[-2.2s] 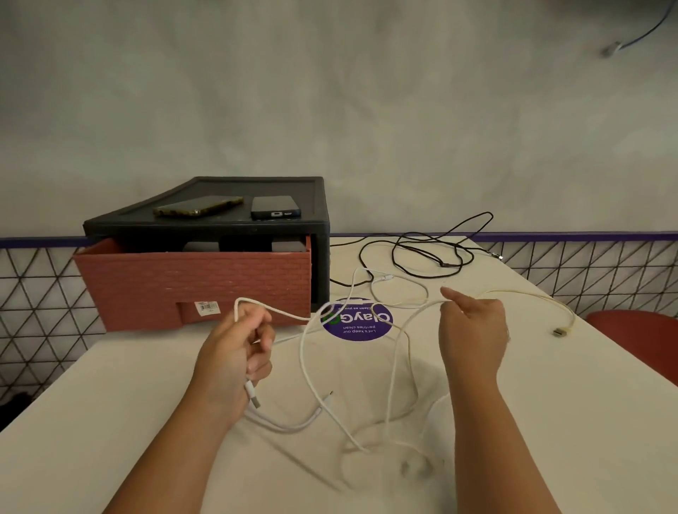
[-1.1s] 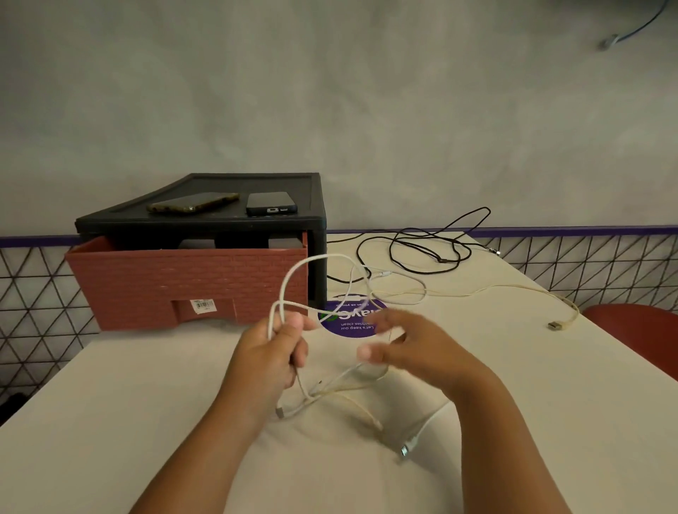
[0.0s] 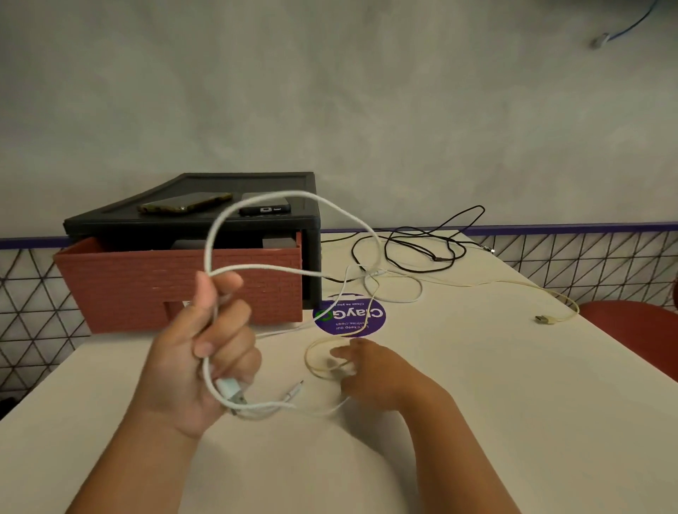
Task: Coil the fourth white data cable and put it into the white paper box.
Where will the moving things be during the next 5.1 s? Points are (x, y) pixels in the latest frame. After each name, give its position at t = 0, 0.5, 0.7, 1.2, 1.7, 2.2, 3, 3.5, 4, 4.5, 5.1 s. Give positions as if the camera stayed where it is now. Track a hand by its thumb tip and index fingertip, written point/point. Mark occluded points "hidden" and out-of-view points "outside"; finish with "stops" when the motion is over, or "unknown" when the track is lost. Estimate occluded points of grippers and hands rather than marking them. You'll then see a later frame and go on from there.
white USB data cable: (260, 270) (263, 331) (300, 316) (386, 318) (391, 304) (323, 285) (278, 375) (270, 385) (274, 353) (300, 346) (300, 350)
left hand: (226, 284)/(282, 282) (206, 287)/(237, 286) (233, 291)/(268, 290) (265, 301)/(280, 343) (299, 312)/(310, 343) (193, 285)/(236, 273) (202, 285)/(225, 263) (233, 291)/(229, 259) (278, 311)/(291, 283) (294, 317)/(311, 358) (291, 302)/(280, 352)
right hand: (340, 379)/(325, 344) (295, 372)/(269, 379) (307, 352)/(286, 378) (481, 291)/(471, 282) (389, 285)/(410, 233) (341, 295)/(341, 316) (284, 377)/(275, 378) (270, 387)/(265, 393) (273, 367)/(280, 384) (301, 313)/(308, 320) (308, 303)/(315, 343)

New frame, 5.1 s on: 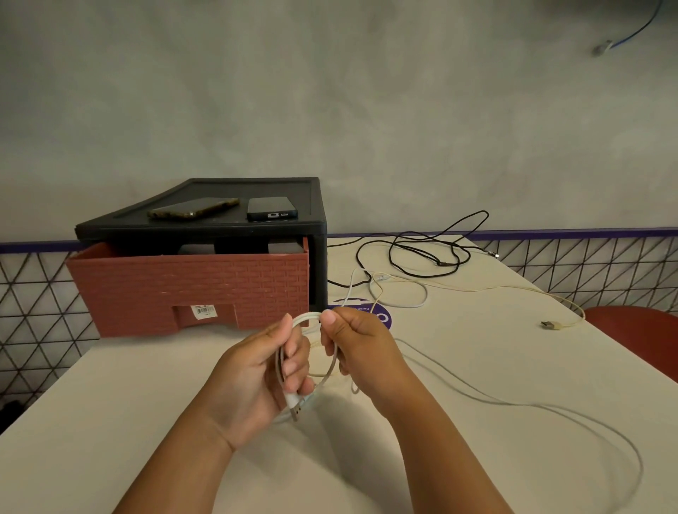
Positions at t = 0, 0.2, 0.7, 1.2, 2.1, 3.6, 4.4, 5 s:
white USB data cable: (310, 355) (306, 354) (276, 330) (262, 332) (291, 345) (304, 369) (294, 342) (257, 319)
left hand: (301, 307)/(291, 357) (297, 319)/(278, 360) (247, 295)/(277, 277) (232, 295)/(240, 295) (289, 315)/(300, 339) (293, 321)/(302, 352) (269, 302)/(300, 306) (228, 310)/(260, 281)
right hand: (317, 308)/(325, 348) (318, 308)/(322, 340) (303, 339)/(309, 355) (283, 393)/(284, 386) (280, 356)/(299, 363) (301, 323)/(312, 348) (320, 300)/(321, 329) (275, 376)/(283, 385)

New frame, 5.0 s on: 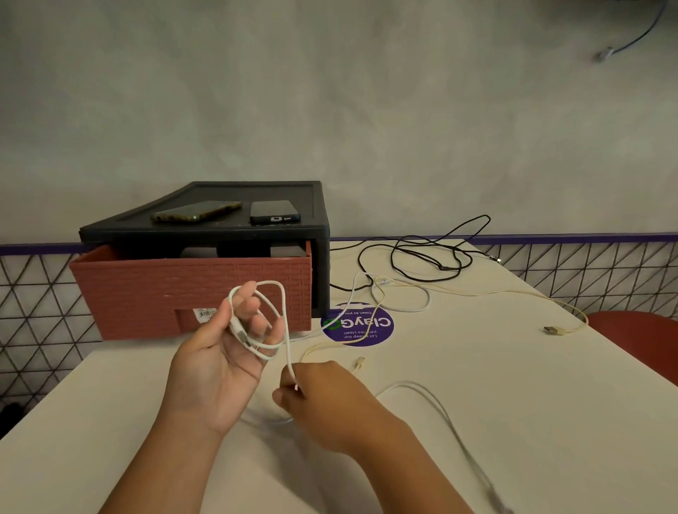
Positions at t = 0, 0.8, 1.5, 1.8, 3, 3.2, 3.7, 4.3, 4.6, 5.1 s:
white USB data cable: (261, 323) (248, 335) (309, 353) (303, 349) (261, 332) (258, 335) (296, 345) (317, 376) (310, 369) (303, 359)
left hand: (233, 314)/(264, 285) (246, 310)/(240, 281) (291, 302)/(300, 360) (272, 317)/(260, 356) (233, 297)/(269, 277) (252, 306)/(268, 286) (309, 334)/(324, 338) (313, 334)/(310, 377) (295, 314)/(293, 368) (278, 307)/(287, 356)
right hand: (278, 380)/(285, 390) (255, 398)/(278, 412) (321, 313)/(321, 320) (350, 293)/(345, 308) (305, 366)/(300, 371) (283, 389)/(275, 382) (293, 395)/(293, 401) (345, 329)/(328, 334) (332, 343)/(293, 326) (312, 339)/(293, 340)

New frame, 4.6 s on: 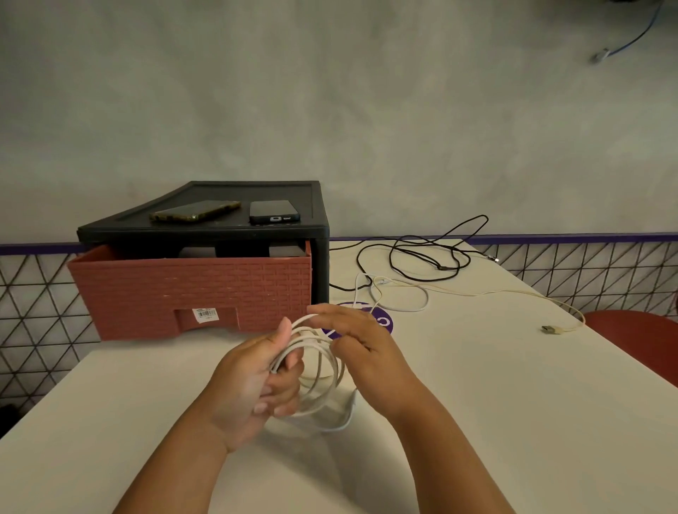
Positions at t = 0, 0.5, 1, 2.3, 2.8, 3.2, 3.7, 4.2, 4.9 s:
white USB data cable: (310, 369) (303, 359) (313, 354) (301, 360) (301, 366) (302, 366) (304, 368) (322, 393) (322, 362)
left hand: (295, 314)/(294, 368) (279, 307)/(288, 355) (292, 310)/(311, 343) (282, 312)/(292, 345) (286, 315)/(285, 349) (287, 316)/(283, 350) (291, 314)/(290, 339) (318, 336)/(328, 374) (300, 314)/(314, 340)
right hand: (332, 343)/(293, 326) (312, 339)/(293, 340) (328, 327)/(303, 316) (309, 328)/(300, 318) (310, 330)/(305, 329) (309, 330)/(316, 356) (315, 318)/(323, 359) (334, 303)/(336, 338) (326, 304)/(334, 309)

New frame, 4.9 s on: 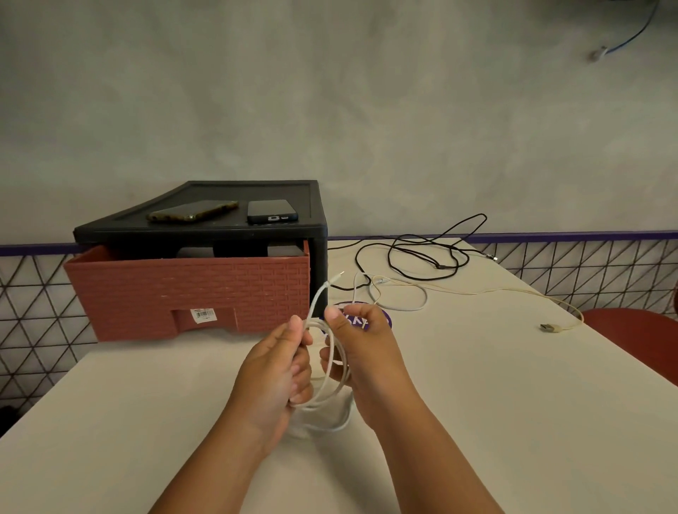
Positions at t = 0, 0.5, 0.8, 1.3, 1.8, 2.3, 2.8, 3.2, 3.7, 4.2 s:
white USB data cable: (320, 362) (311, 357) (316, 356) (317, 362) (322, 370) (322, 371) (308, 378) (314, 373) (324, 372) (322, 379)
left hand: (297, 314)/(312, 341) (297, 317)/(307, 343) (294, 314)/(306, 337) (293, 318)/(292, 350) (312, 341)/(322, 348) (304, 330)/(313, 347) (296, 333)/(301, 349) (293, 325)/(310, 348) (305, 326)/(314, 361) (302, 324)/(307, 359)
right hand: (323, 304)/(333, 309) (323, 345)/(297, 311) (338, 341)/(314, 311) (335, 339)/(313, 325) (326, 318)/(319, 335) (318, 322)/(316, 336) (319, 349)/(282, 307) (318, 332)/(313, 313) (336, 329)/(326, 293) (321, 350)/(307, 361)

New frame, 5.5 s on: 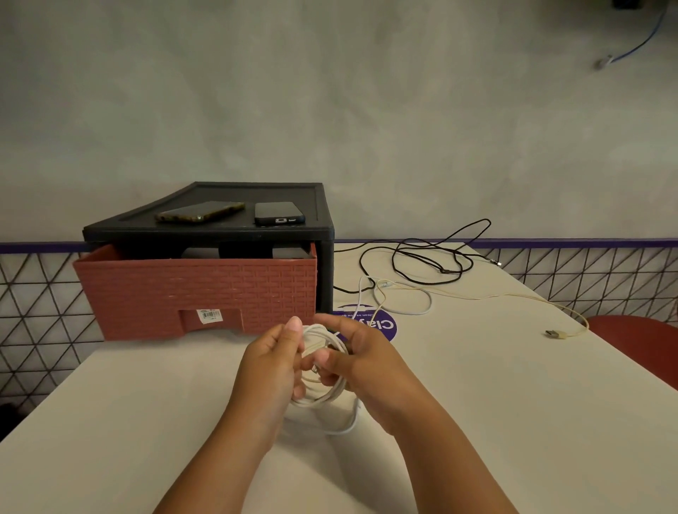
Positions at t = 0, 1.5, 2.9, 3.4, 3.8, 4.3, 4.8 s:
white USB data cable: (320, 366) (340, 361) (438, 456) stops
left hand: (295, 317)/(302, 348) (322, 337)/(319, 319) (385, 433)/(392, 416) (392, 444)/(393, 418) (403, 452)/(414, 421) (415, 461)/(415, 419) (413, 461)/(412, 418)
right hand: (312, 356)/(303, 319) (352, 331)/(349, 336) (471, 405)/(461, 427) (464, 413)/(448, 410) (467, 429)/(445, 414) (465, 427)/(442, 409) (461, 421)/(444, 407)

